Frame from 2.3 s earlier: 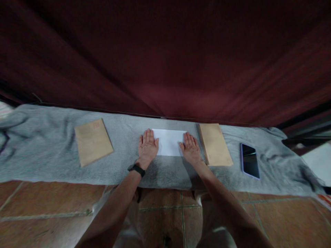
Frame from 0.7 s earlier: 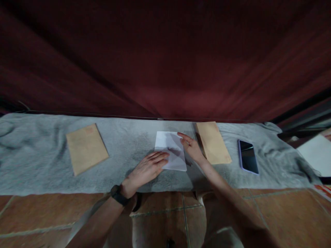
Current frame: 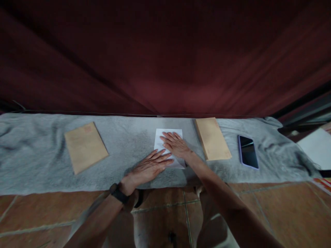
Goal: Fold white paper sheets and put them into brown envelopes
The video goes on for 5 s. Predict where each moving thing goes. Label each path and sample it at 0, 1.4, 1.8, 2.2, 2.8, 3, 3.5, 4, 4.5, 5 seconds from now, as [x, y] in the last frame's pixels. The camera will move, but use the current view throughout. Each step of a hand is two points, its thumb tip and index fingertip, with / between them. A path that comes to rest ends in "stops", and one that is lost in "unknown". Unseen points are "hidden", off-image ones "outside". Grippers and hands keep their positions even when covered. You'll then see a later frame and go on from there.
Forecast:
left hand: [164, 168]/[173, 163] [168, 152]/[172, 143] [160, 143]/[161, 134] [151, 160]/[163, 154] [156, 148]/[154, 154] [155, 146]/[156, 150] [155, 142]/[156, 143] [156, 141]/[155, 142] [156, 145]/[159, 138] [158, 146]/[161, 142]
right hand: [165, 145]/[161, 138] [177, 171]/[168, 170] [177, 172]/[170, 169] [180, 163]/[176, 164] [180, 145]/[180, 150] [181, 143]/[181, 146] [181, 140]/[182, 142] stops

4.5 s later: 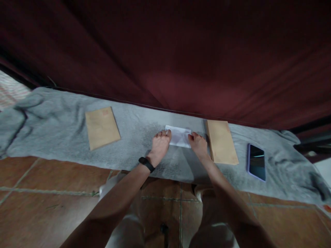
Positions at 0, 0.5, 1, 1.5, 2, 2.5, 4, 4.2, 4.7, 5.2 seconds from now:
folded white paper sheet: [178, 136] [178, 137] [179, 137] [178, 137] [177, 149] [177, 149] [174, 148] [178, 145] stops
left hand: [165, 137]/[169, 131] [167, 139]/[170, 136] [165, 139]/[169, 135] [165, 140]/[167, 132] [160, 158]/[170, 148] [176, 143]/[178, 134] [167, 137]/[164, 127] [168, 133]/[164, 124] [167, 136]/[169, 126] [182, 147]/[178, 135]
right hand: [190, 136]/[191, 138] [190, 136]/[191, 138] [190, 134]/[190, 137] [187, 142]/[185, 142] [190, 161]/[181, 161] [177, 147]/[178, 137] [175, 146]/[177, 136] [174, 142]/[176, 133] [179, 143]/[183, 134] [183, 143]/[184, 134]

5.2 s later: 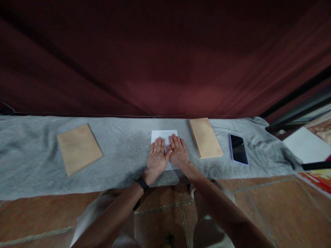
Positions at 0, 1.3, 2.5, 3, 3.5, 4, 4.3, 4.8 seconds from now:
left hand: [169, 151]/[164, 140] [161, 153]/[159, 142] [164, 145]/[159, 135] [164, 146]/[158, 136] [171, 157]/[168, 146] [168, 160]/[169, 147] [165, 160]/[168, 148] [164, 157]/[160, 145]
right hand: [170, 147]/[170, 138] [168, 153]/[170, 142] [167, 143]/[167, 135] [171, 141]/[174, 133] [171, 141]/[175, 133] [166, 146]/[169, 136] [164, 151]/[164, 141] [168, 151]/[171, 140]

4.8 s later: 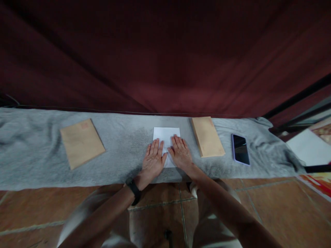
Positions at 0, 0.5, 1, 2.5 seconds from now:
left hand: [165, 154]/[162, 143] [162, 152]/[157, 141] [161, 152]/[155, 140] [156, 147]/[153, 138]
right hand: [170, 149]/[172, 138] [175, 147]/[178, 137] [179, 147]/[182, 135] [170, 164]/[170, 147]

